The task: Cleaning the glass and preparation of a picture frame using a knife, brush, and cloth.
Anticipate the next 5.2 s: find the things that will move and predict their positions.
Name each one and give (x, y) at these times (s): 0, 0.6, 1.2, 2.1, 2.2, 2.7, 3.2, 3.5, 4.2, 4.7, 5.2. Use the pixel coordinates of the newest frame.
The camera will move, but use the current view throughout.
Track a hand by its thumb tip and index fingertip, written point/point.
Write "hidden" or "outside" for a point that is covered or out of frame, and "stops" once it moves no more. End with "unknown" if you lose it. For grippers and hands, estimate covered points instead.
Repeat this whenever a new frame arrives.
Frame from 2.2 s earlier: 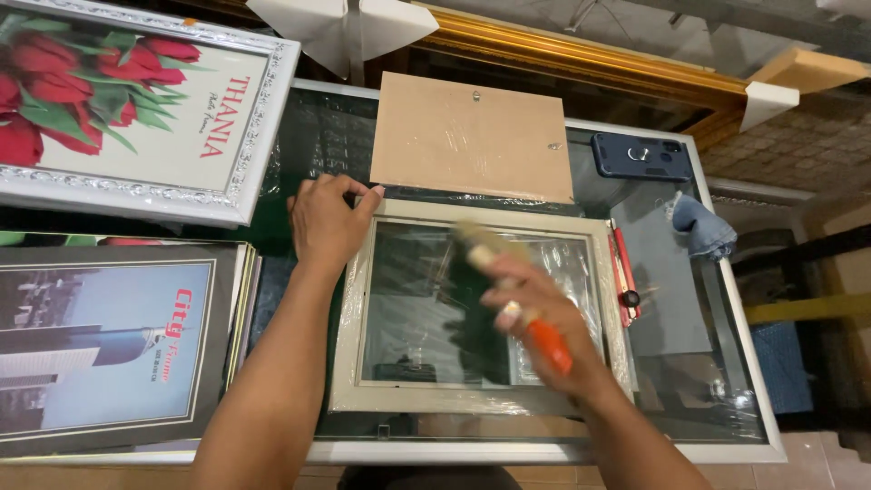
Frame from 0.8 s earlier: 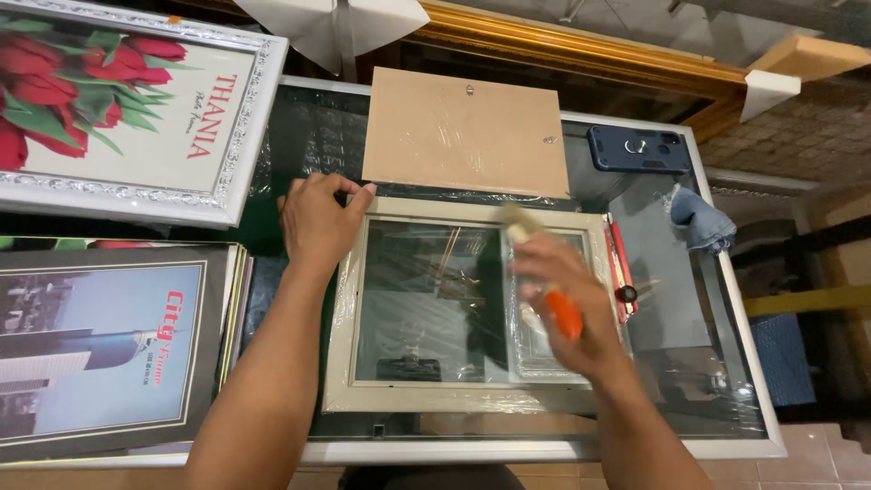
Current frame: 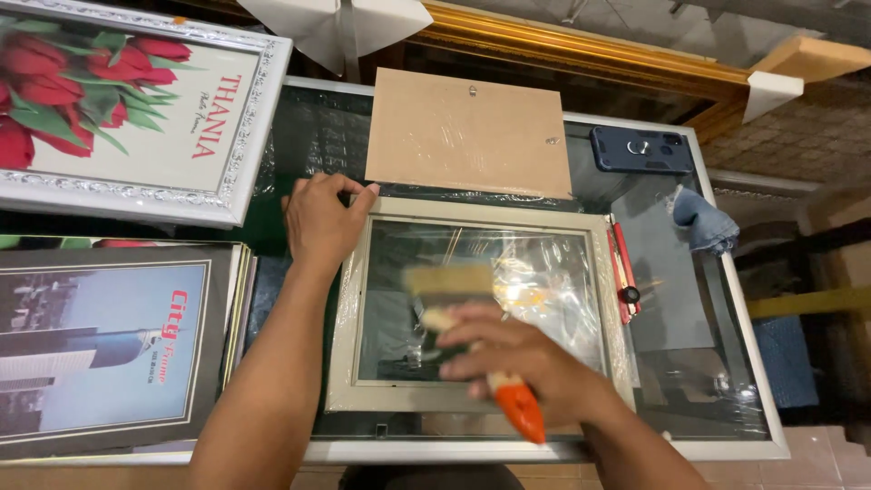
wide paintbrush with orange-tipped handle: (476, 340) (569, 254) (597, 246) (485, 341) (468, 398) (536, 276) (572, 266) (484, 328) (491, 328) (600, 259) (528, 339)
right hand: (464, 394)/(444, 375) (542, 279)/(536, 255) (581, 257)/(579, 232) (485, 388)/(457, 361) (494, 446)/(454, 433) (524, 294)/(508, 275) (564, 279)/(555, 259) (477, 372)/(458, 352) (488, 372)/(465, 351) (580, 269)/(577, 251) (551, 367)/(525, 348)

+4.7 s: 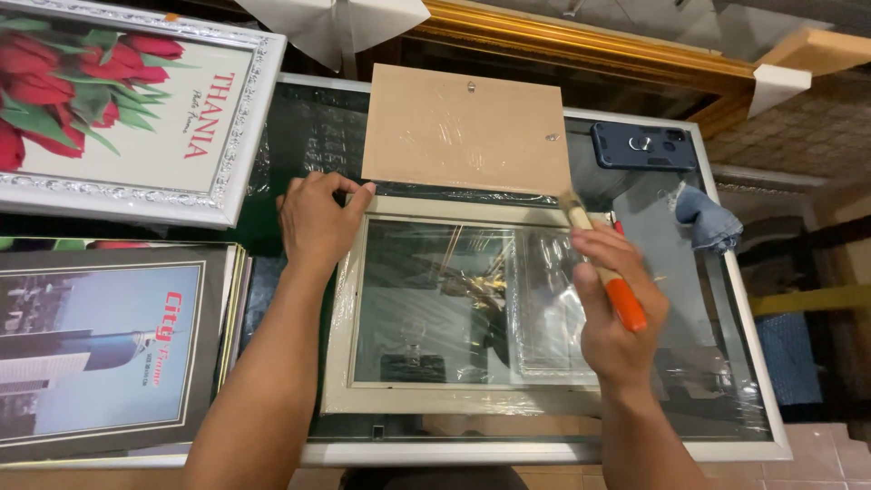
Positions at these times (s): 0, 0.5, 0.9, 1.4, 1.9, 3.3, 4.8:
wide paintbrush with orange-tipped handle: (599, 255) (523, 338) (500, 316) (478, 348) (394, 447) (633, 276) (569, 261)
right hand: (579, 265)/(576, 246) (547, 367)/(520, 348) (495, 351)/(469, 327) (463, 369)/(442, 338) (393, 475)/(364, 449) (618, 274)/(610, 249) (559, 273)/(545, 246)

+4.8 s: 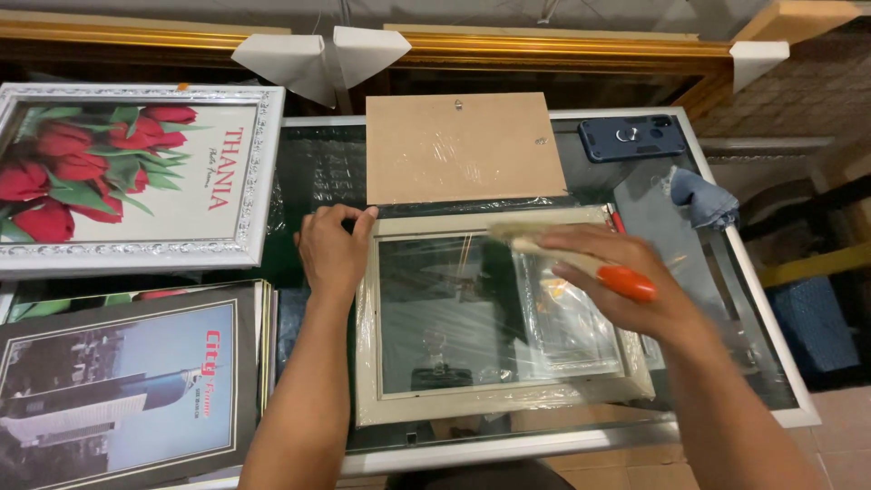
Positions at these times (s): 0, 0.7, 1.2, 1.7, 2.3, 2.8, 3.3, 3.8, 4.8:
wide paintbrush with orange-tipped handle: (565, 256) (473, 280) (421, 290) (491, 323) (375, 349) (564, 342) (365, 367) (536, 278) (490, 235)
left hand: (372, 212)/(360, 224) (373, 210)/(362, 224) (365, 207)/(356, 207) (463, 309)/(459, 226) (391, 359)/(362, 343) (586, 354)/(578, 346) (367, 392)/(383, 377) (569, 301)/(553, 279) (524, 258)/(517, 236)
right hand: (557, 268)/(540, 245) (466, 304)/(456, 283) (421, 314)/(379, 299) (489, 339)/(487, 312) (635, 359)/(634, 327) (641, 354)/(643, 315) (637, 353)/(633, 321) (639, 346)/(635, 317) (631, 349)/(634, 319)

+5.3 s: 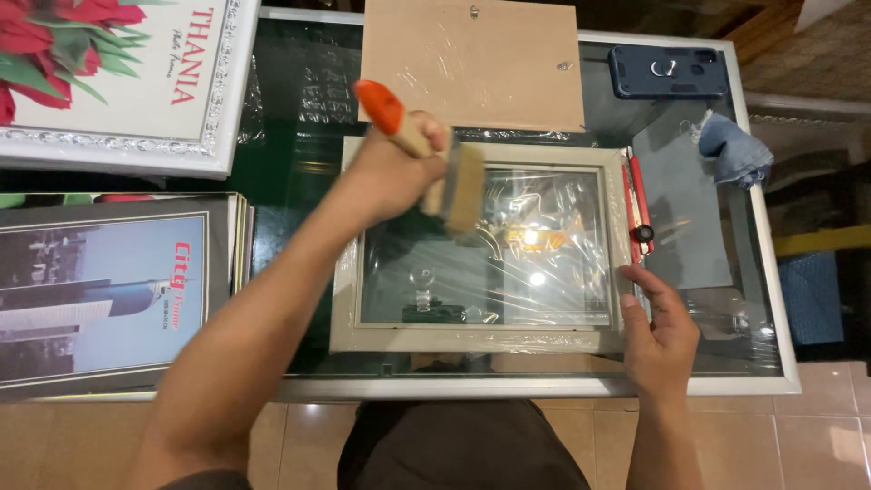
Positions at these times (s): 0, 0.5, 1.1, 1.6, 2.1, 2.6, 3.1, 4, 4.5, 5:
wide paintbrush with orange-tipped handle: (429, 157) (499, 157) (362, 165) (408, 152) (416, 296) (493, 168) (597, 177) (734, 282) (705, 275) (705, 275)
blue denim cloth: (734, 150) (734, 150) (734, 150) (734, 150) (734, 150) (734, 150) (734, 150) (734, 150) (713, 134) (598, 187)
left hand: (439, 165)/(445, 146) (528, 167)/(523, 155) (368, 187)/(378, 153) (319, 84)/(332, 106) (358, 142)/(357, 135) (361, 144)/(360, 135) (361, 139)/(360, 137) (364, 140)/(362, 136) (358, 140)/(355, 132) (354, 135)/(348, 131)
right hand: (629, 298)/(636, 268) (638, 296)/(637, 268) (631, 299)/(627, 272) (407, 186)/(390, 161) (413, 339)/(395, 313) (484, 183)/(479, 162) (578, 197)/(577, 188) (731, 290)/(729, 291) (718, 157)/(716, 118) (604, 180)/(623, 171)

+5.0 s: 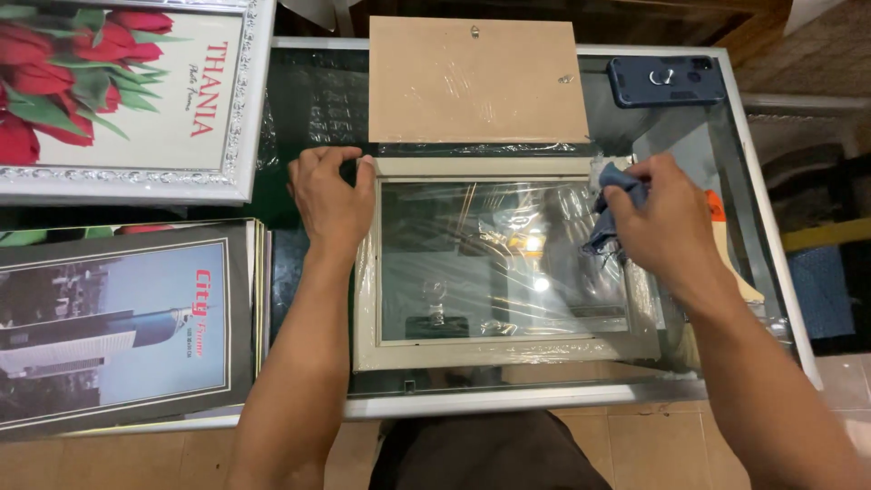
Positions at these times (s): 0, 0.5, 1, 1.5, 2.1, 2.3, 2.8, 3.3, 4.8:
blue denim cloth: (615, 201) (499, 190) (379, 185) (379, 272) (522, 298) (598, 302) (385, 217) (543, 197) (476, 229)
left hand: (364, 159)/(358, 155) (366, 161)/(357, 161) (368, 161)/(357, 159) (366, 158)/(357, 158) (385, 158)/(366, 152) (391, 158)/(372, 153) (391, 166)/(378, 158) (391, 169)/(380, 163) (372, 165)/(363, 162)
right hand: (613, 190)/(630, 180) (512, 210)/(531, 199) (398, 209)/(389, 190) (408, 291)/(381, 282) (564, 305)/(519, 322) (633, 317)/(585, 323) (396, 234)/(382, 209) (551, 218)/(568, 192) (468, 266)/(465, 231)

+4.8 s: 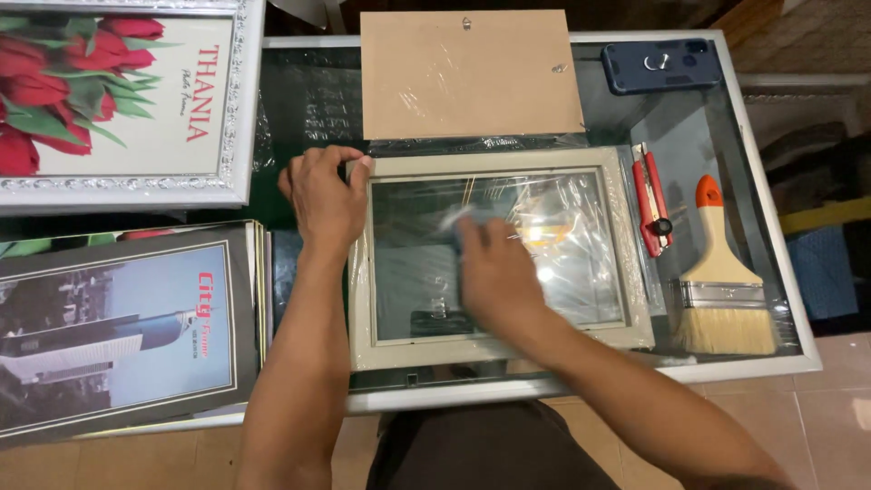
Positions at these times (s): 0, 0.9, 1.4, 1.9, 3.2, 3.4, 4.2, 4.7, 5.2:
blue denim cloth: (470, 223) (486, 186) (454, 253) (403, 197) (615, 297) (579, 181) (548, 187) (563, 233) (532, 329)
left hand: (367, 164)/(358, 162) (395, 159)/(410, 144) (433, 225)/(461, 217) (416, 216)/(392, 197) (610, 309)/(615, 290) (560, 199)/(570, 167) (537, 202)/(542, 181) (552, 241)/(559, 223) (521, 344)/(527, 325)
right hand: (466, 260)/(461, 226) (496, 188)/(505, 154) (465, 236)/(495, 207) (618, 161)/(625, 144) (604, 161)/(600, 149) (604, 163)/(602, 150) (610, 163)/(597, 148) stops

